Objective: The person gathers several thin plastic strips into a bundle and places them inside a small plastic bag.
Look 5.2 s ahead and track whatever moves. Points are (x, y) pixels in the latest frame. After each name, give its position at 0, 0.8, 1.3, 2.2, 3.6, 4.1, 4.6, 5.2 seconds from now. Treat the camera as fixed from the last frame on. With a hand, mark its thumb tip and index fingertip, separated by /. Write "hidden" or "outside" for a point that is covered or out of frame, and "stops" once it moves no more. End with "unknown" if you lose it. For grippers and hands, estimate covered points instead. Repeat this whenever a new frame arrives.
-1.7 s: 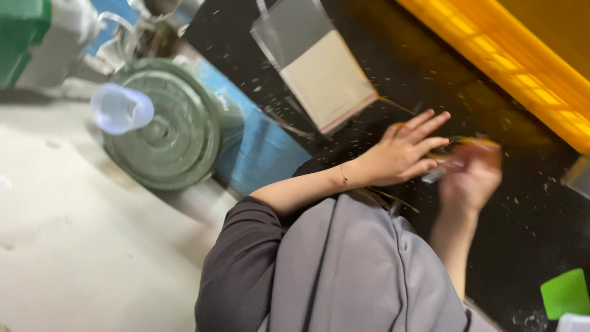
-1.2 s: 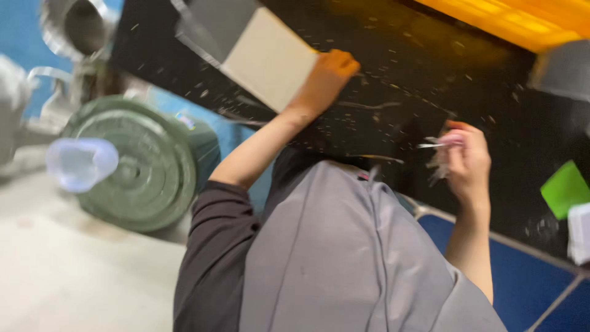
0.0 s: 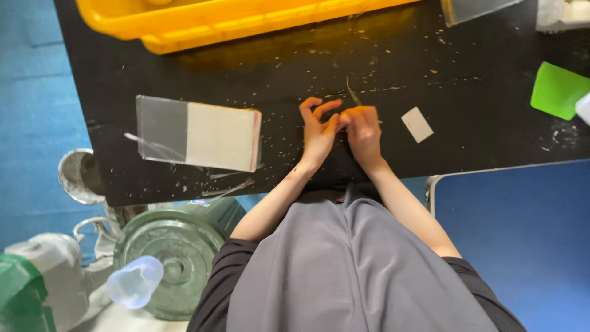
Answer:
bundle of thin plastic strips: (347, 121) (393, 67) (417, 91) (415, 74) (442, 130) (432, 142) (355, 206) (241, 249)
small clear plastic bag: (478, 10) (478, 10) (478, 10) (478, 10) (468, 51) (356, 127) (337, 197) (262, 219)
left hand: (338, 119)/(322, 106) (385, 49)/(380, 49) (378, 100)/(381, 96) (373, 59)/(374, 46) (507, 31)/(514, 36) (420, 144)/(425, 148) (378, 233)/(349, 183) (258, 264)/(233, 240)
right hand: (346, 119)/(349, 121) (392, 46)/(387, 56) (422, 80)/(414, 88) (414, 70)/(409, 54) (441, 131)/(440, 133) (423, 150)/(420, 141) (358, 217)/(343, 212) (254, 254)/(252, 238)

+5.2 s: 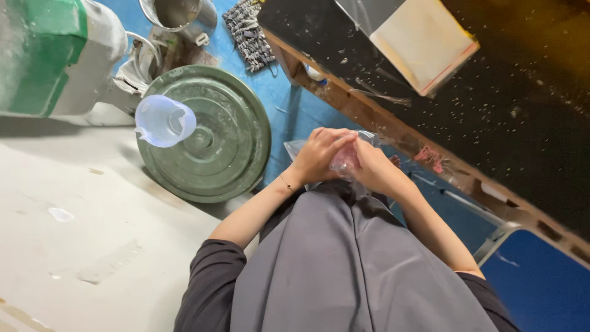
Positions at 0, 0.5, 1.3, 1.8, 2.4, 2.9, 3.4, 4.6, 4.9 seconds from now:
bundle of thin plastic strips: (346, 159) (322, 172) (304, 147) (314, 134) (356, 136) (354, 157) (341, 151) (351, 150) (357, 157)
small clear plastic bag: (336, 155) (321, 165) (309, 144) (313, 130) (350, 129) (348, 156) (341, 149) (349, 148) (351, 151)
stack of clear and white packaging bags: (410, 35) (410, 35) (406, 39) (444, 20) outside outside outside hidden hidden
thin clear plastic strip: (383, 95) (383, 95) (383, 95) (383, 95) (383, 95) (383, 95) (339, 14) hidden hidden
thin clear plastic strip: hidden hidden hidden (370, 11) (370, 11) (370, 11) outside hidden hidden
left hand: (355, 183)/(358, 143) (332, 182)/(333, 157) (326, 173)/(290, 135) (338, 152)/(297, 125) (382, 147)/(339, 126) (382, 160)/(356, 144) (329, 146)/(338, 143) (346, 146)/(350, 127) (352, 156)/(368, 144)
right hand: (347, 173)/(354, 158) (327, 175)/(324, 169) (421, 72)/(430, 55) (476, 44)/(492, 32) (509, 112)/(515, 105) (386, 83)/(386, 82) (358, 12)/(356, 12) (356, 145)/(352, 144) (358, 161)/(359, 165)

